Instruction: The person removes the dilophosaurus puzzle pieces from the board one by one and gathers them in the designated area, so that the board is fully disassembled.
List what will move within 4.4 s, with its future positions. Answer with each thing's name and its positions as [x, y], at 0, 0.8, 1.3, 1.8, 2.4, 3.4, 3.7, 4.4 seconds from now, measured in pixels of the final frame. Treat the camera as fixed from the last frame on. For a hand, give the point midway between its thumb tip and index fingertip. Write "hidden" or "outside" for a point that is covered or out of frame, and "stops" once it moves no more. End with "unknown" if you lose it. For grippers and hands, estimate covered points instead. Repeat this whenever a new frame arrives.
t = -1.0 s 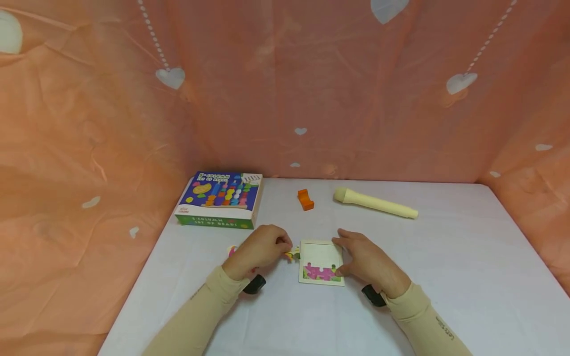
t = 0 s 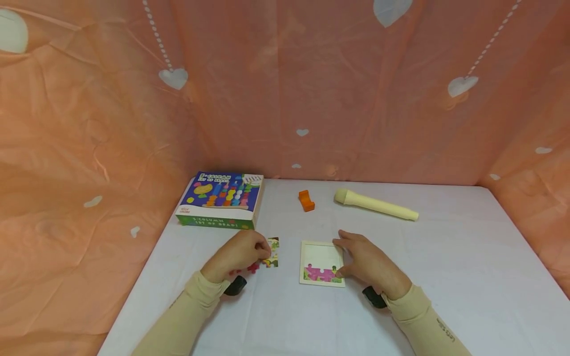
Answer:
left hand: [266, 256] [271, 256] [310, 271] [310, 274] [310, 273] [309, 274] [309, 272] [307, 266]

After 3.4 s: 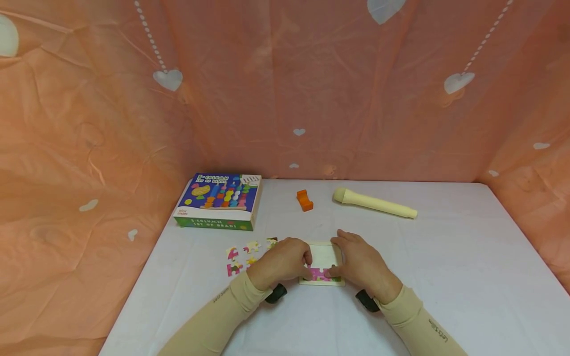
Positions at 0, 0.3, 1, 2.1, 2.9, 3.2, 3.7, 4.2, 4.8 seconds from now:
pink and green corner puzzle piece: [313, 274] [313, 274] [311, 274] [310, 274] [310, 272] [295, 269] [240, 280] [237, 287] [238, 286]
left hand: [307, 273] [308, 272] [305, 266] [306, 265] [307, 264] [290, 259] [238, 270] [235, 278] [289, 269]

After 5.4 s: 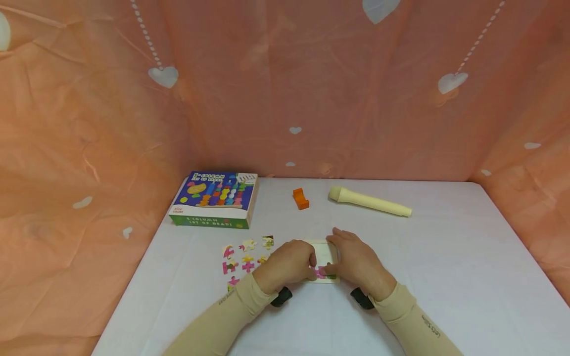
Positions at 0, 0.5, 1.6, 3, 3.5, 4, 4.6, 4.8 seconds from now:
pink puzzle piece: [320, 272] [321, 272] [322, 271] [269, 269] [253, 280] stops
left hand: [311, 274] [311, 275] [313, 270] [263, 265] [245, 275] [247, 275] [304, 266] [321, 268]

